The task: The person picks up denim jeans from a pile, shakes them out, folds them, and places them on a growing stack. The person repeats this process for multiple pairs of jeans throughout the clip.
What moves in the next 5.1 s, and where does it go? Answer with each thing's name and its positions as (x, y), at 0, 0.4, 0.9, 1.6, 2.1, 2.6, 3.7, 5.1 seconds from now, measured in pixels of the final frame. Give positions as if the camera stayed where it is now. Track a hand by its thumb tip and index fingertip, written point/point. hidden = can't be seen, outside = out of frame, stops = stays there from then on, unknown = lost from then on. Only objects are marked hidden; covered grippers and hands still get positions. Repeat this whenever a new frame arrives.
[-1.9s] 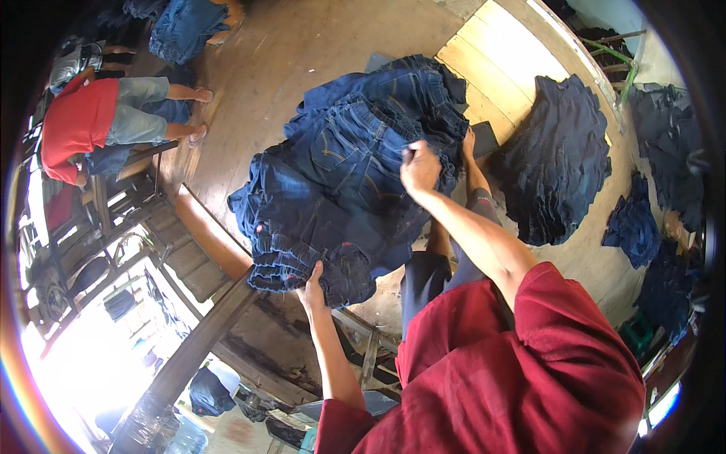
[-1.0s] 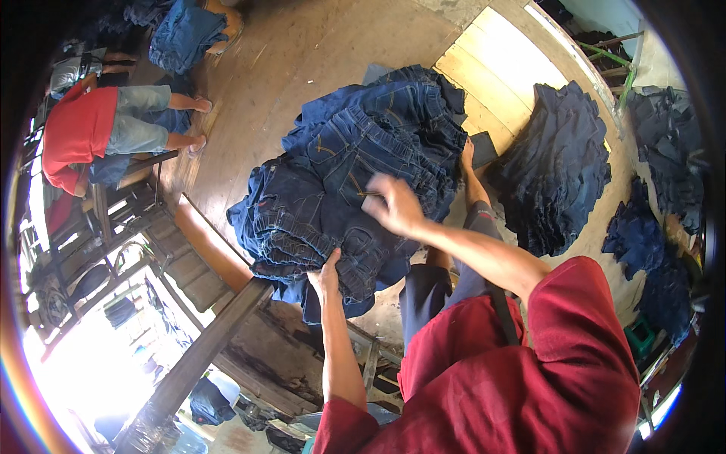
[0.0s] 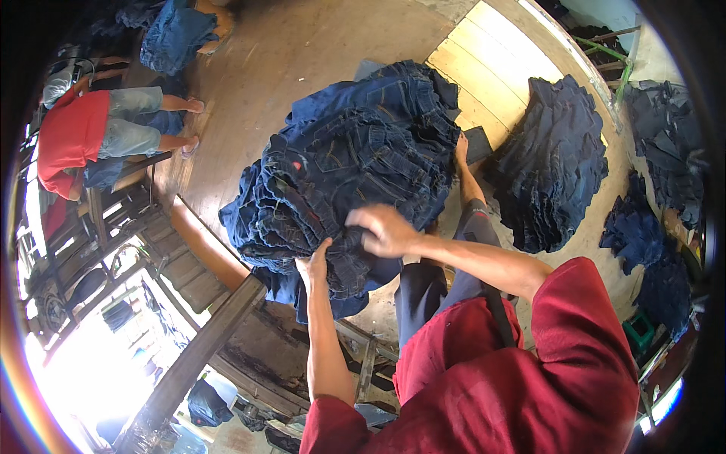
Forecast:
bunch of dark denim shorts: (312, 210) (316, 214) (319, 209) (324, 203) (307, 227) (318, 236) (281, 244) (499, 59)
left hand: (331, 239)/(306, 234) (323, 252)/(302, 247) (329, 239)/(288, 250) (343, 233)/(290, 241) (302, 277)/(272, 268) (312, 272)/(276, 273) (294, 316)/(263, 290) (485, 154)/(462, 155)
right hand: (370, 234)/(365, 212) (414, 189)/(429, 180) (381, 216)/(386, 205) (375, 212)/(382, 207) (344, 271)/(337, 259) (402, 199)/(404, 190) (355, 272)/(329, 223) (492, 127)/(486, 116)

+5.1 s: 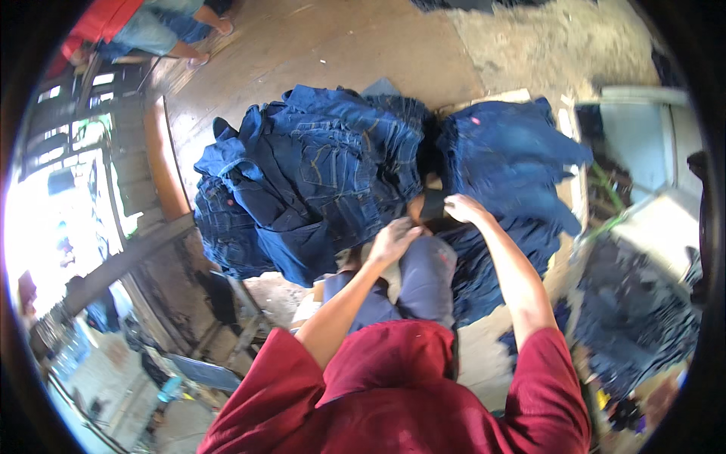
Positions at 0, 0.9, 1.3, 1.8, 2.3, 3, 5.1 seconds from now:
bunch of elastic-waist denim shorts: hidden (286, 215) (310, 201) (258, 204) (289, 200) (291, 193) (302, 180)
left hand: (419, 231)/(403, 217) (245, 231)/(244, 233) (291, 226)/(280, 221) (209, 224)/(203, 224) (246, 207)/(243, 203) (267, 213)/(254, 201) (296, 213)/(273, 195)
right hand: (444, 209)/(447, 196) (362, 216)/(390, 201) (291, 257)/(290, 235) (340, 222)/(348, 220) (360, 213)/(378, 207) (347, 194)/(364, 195) (352, 216)/(367, 205)

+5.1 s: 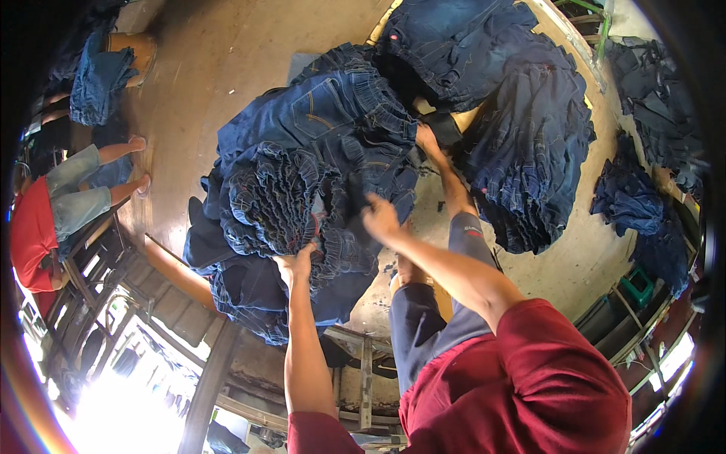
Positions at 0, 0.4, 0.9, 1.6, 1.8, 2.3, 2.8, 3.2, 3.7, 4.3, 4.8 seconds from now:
bunch of elastic-waist denim shorts: (295, 210) (287, 218) (264, 278) (292, 240) (293, 245) (228, 289) hidden outside (463, 47) stops
left hand: (313, 248)/(279, 247) (297, 254)/(273, 255) (252, 339)/(253, 333) (294, 282)/(277, 280) (294, 281)/(274, 279) (245, 417)/(217, 388) unknown
right hand: (370, 206)/(376, 182) (318, 250)/(312, 239) (337, 292)/(320, 274) (364, 159)/(361, 137) (360, 173)/(355, 154) (277, 395)/(218, 362) unknown

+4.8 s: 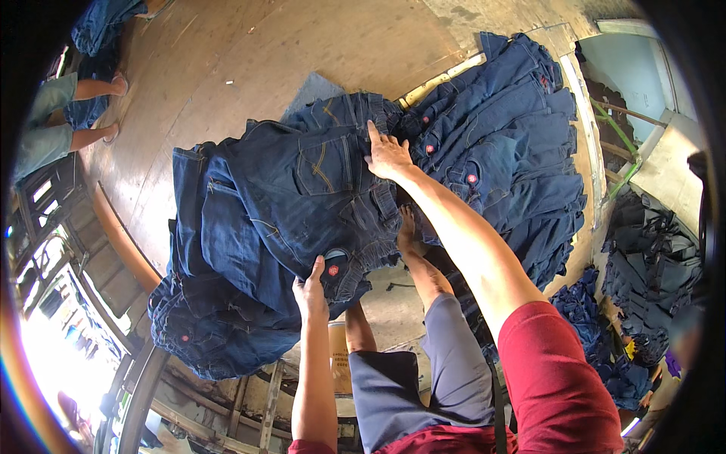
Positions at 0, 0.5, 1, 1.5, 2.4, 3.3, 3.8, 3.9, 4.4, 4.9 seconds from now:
bunch of long blue jeans: (301, 210) (300, 212) (299, 223) (307, 225) (305, 211) (311, 211) (308, 221) (312, 233) (555, 340) (597, 251)
left hand: (319, 257)/(314, 254) (331, 254)/(323, 248) (318, 271)/(293, 276) (327, 279)/(298, 273) (342, 242)/(296, 245) (339, 235)/(296, 236) (336, 254)/(302, 250) (330, 282)/(314, 273) outside (562, 326)/(551, 279)
right hand: (371, 157)/(370, 134) (367, 168)/(367, 139) (368, 266)/(357, 262) (373, 171)/(369, 153) (358, 255)/(362, 249) (366, 170)/(365, 145) (375, 263)/(361, 242) (371, 296)/(356, 276) unknown

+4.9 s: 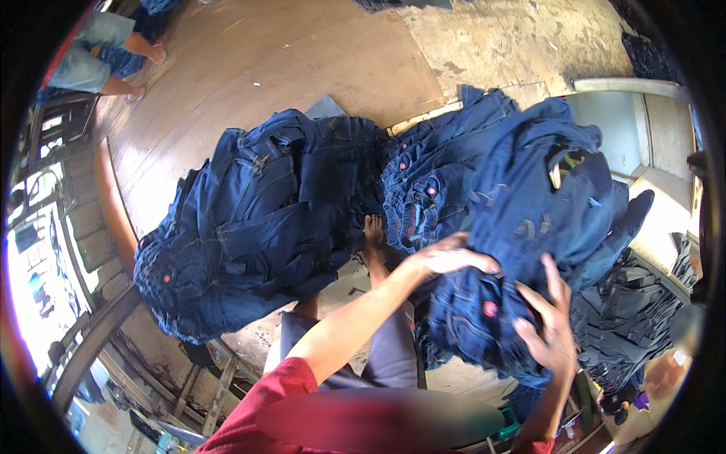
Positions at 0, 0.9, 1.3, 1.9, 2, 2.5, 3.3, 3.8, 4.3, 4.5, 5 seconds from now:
bunch of long blue jeans: (528, 238) (438, 183) (438, 183) (438, 183) (438, 183) (438, 183) (438, 183) (438, 183) (438, 183) hidden hidden
dark blue jeans: hidden (317, 203) (302, 179) (225, 234) (232, 236) (238, 234) (143, 246) (511, 117) (525, 189) (439, 180) (439, 180)
blue jeans with yellow pocket stitching: hidden (335, 140) (335, 140) (322, 162) (316, 178) (327, 158) (411, 238) (681, 273) (556, 245) hidden hidden
left hand: (490, 266)/(483, 244) (339, 293)/(338, 288) (293, 179)/(281, 174) (174, 280)/(176, 282) (178, 279)/(179, 282) (193, 281)/(190, 287) (109, 299)/(118, 285) (696, 275)/(684, 213) (476, 261)/(463, 244) (311, 306)/(307, 299) (189, 310)/(175, 326)
right hand: (515, 322)/(522, 290) (360, 168)/(367, 177) (313, 203)/(310, 189) (336, 200)/(335, 187) (321, 213)/(317, 199) (353, 167)/(362, 162) (484, 285)/(504, 260) unknown

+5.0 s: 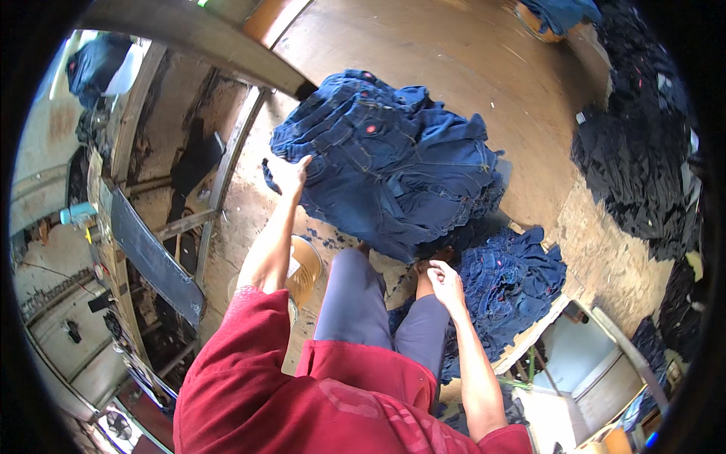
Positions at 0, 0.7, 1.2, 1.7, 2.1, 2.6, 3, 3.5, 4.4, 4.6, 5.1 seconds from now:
bunch of blue elastic-waist jeans: (363, 165) (385, 202) (394, 213) (397, 211) (400, 179) (385, 180) (398, 186) (401, 193) (407, 207) (417, 210) (414, 208)
left hand: (305, 157)/(268, 148) (322, 172)/(316, 162) (298, 145)/(292, 145) (314, 160)/(290, 146) (357, 216)/(355, 206) (364, 238)/(366, 215) (339, 159)/(338, 155) (277, 174)/(260, 167) (314, 202)/(316, 196) (352, 246)/(351, 215) (359, 236)/(363, 219)
right hand: (429, 270)/(432, 260) (408, 224)/(422, 206) (406, 239)/(417, 242) (407, 247)/(418, 246) (380, 200)/(401, 206) (386, 214)/(400, 217) (406, 213)/(413, 215) (401, 243)/(415, 235) (431, 250)/(426, 249) (434, 246)/(428, 247) (433, 244)/(428, 244)

